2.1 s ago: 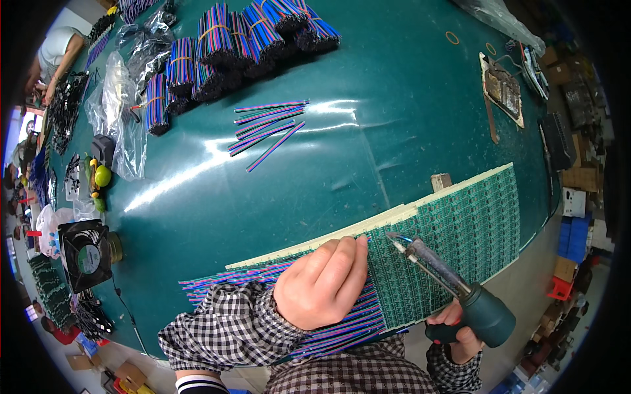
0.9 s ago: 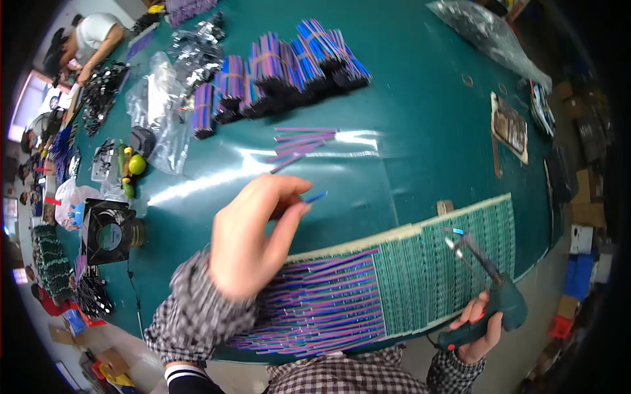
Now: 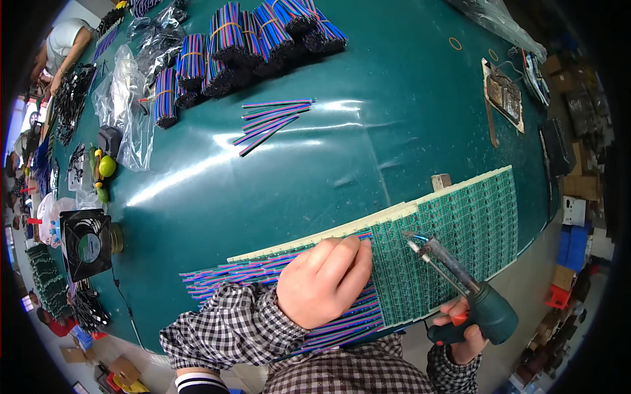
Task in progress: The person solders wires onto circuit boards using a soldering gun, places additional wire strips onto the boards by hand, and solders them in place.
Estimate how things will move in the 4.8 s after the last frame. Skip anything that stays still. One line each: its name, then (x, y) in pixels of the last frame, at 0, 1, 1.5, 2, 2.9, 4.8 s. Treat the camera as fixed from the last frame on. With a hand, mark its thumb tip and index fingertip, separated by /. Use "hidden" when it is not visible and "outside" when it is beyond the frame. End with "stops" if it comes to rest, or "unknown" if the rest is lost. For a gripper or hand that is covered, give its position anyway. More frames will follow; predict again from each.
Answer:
green soldering gun: (481, 302) (462, 311) (461, 313) (466, 311) (465, 315) (458, 313)
right hand: (473, 327)/(460, 294) (435, 337)/(437, 315) (431, 338)/(436, 317) (449, 336)/(444, 311) (444, 338)/(439, 317) (420, 340)/(436, 319)

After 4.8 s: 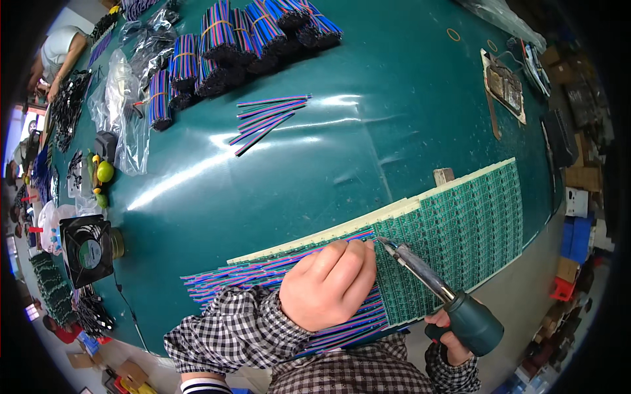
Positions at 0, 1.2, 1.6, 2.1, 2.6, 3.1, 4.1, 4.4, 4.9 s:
green soldering gun: (463, 310) (573, 171) (522, 297) (468, 311) stops
left hand: (355, 266)/(368, 245) (339, 269)/(360, 244) (349, 270)/(366, 241) (353, 271)/(366, 244) (354, 271)/(366, 246) (356, 268)/(367, 247) (352, 272)/(368, 243) stops
right hand: (425, 338)/(441, 316) (566, 176)/(562, 166) (511, 329)/(503, 286) (438, 341)/(450, 298) (433, 338)/(442, 306) (438, 337)/(441, 312) (437, 339)/(445, 303) (438, 337)/(440, 307) (432, 343)/(449, 303)

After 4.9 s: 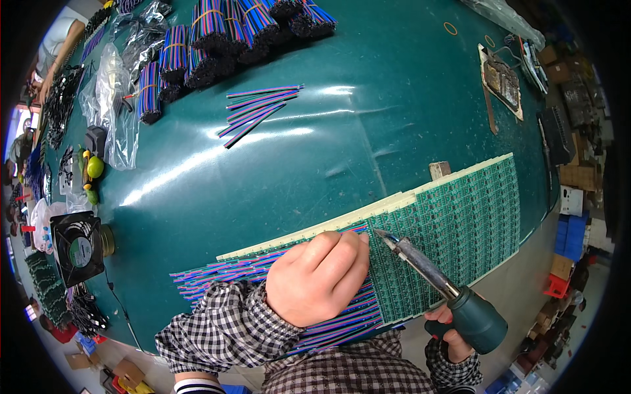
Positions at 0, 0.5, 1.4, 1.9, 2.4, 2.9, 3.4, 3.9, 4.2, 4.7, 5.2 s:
green soldering gun: (468, 307) (469, 308) (469, 307) (465, 309) (466, 310) (469, 310) (467, 309) (485, 296) (499, 271) (451, 221) (446, 227)
left hand: (346, 267)/(361, 239) (346, 267)/(361, 242) (347, 269)/(362, 242) (344, 273)/(365, 240) (344, 273)/(365, 240) (342, 273)/(363, 241) (342, 271)/(362, 241) (345, 265)/(364, 236) (350, 249)/(363, 238) (358, 250)/(363, 241) (359, 250)/(361, 244)
right hand: (429, 340)/(445, 300) (433, 339)/(446, 297) (438, 338)/(447, 298) (428, 338)/(433, 311) (426, 337)/(434, 311) (440, 338)/(443, 299) (433, 341)/(448, 297) (470, 328)/(454, 297) (504, 304)/(470, 272) (464, 249)/(409, 218) (454, 262)/(404, 222)

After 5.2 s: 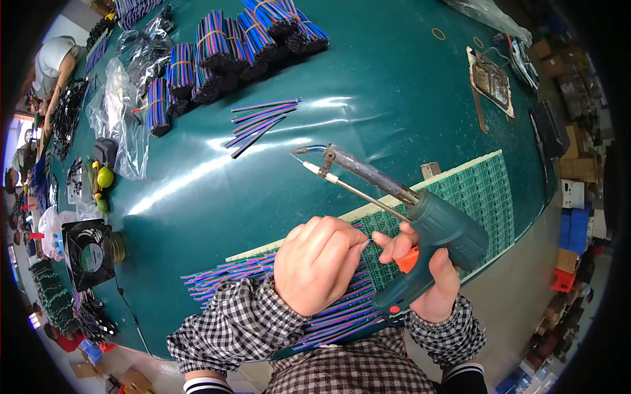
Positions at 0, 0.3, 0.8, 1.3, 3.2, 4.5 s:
green soldering gun: (436, 222) (474, 242) (481, 293) (446, 220) (430, 234) (467, 305)
multicolored wire strip: (365, 239) (347, 249) (356, 233) (363, 236) hidden (339, 242)
left hand: (357, 247)/(358, 241) (349, 260)/(362, 240) (348, 262)/(361, 235) (356, 246)/(362, 238) unknown
right hand: (444, 253)/(397, 220) (486, 271)/(434, 238) (471, 326)/(448, 292) (465, 250)/(412, 216) (437, 272)/(392, 230) (457, 335)/(438, 311)

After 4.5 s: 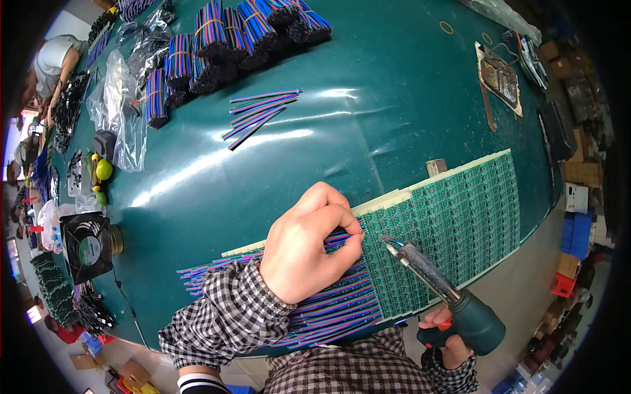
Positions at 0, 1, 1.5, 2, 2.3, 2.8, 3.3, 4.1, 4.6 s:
green soldering gun: (468, 309) (454, 316) (452, 316) (456, 316) (459, 314) (480, 297) (507, 275) (492, 289) (474, 306)
multicolored wire strip: (258, 127) (258, 127) (258, 127) (258, 127) (258, 127) (258, 127) (288, 147) (355, 240) (358, 239)
left hand: (353, 238)/(352, 230) (355, 240)/(354, 231) (353, 239)/(351, 233) (352, 239)/(352, 231) (352, 241)/(351, 232) (315, 279)/(335, 252) (287, 164)/(278, 157) (345, 270)/(357, 242) (346, 268)/(362, 242)
right hand: (456, 340)/(439, 314) (430, 345)/(453, 296) (428, 345)/(445, 302) (432, 344)/(451, 296) (419, 349)/(434, 314) (466, 330)/(449, 302) (505, 298)/(491, 266) (485, 319)/(466, 282) (456, 336)/(442, 305)

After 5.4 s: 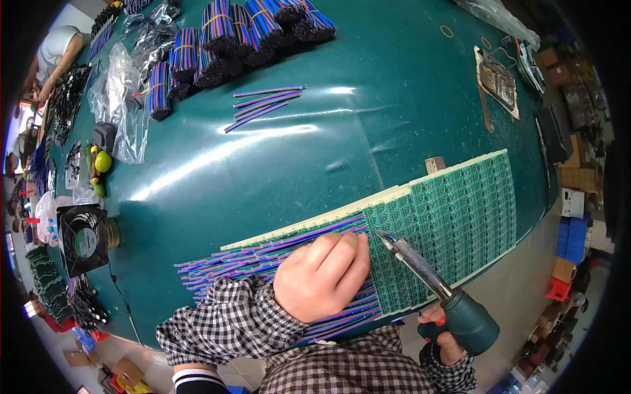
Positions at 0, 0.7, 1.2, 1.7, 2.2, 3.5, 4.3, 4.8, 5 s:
right hand: (424, 340)/(432, 312) (420, 337)/(424, 313) (426, 339)/(425, 314) (423, 339)/(423, 316) (423, 340)/(423, 316) (424, 342)/(423, 320) stops

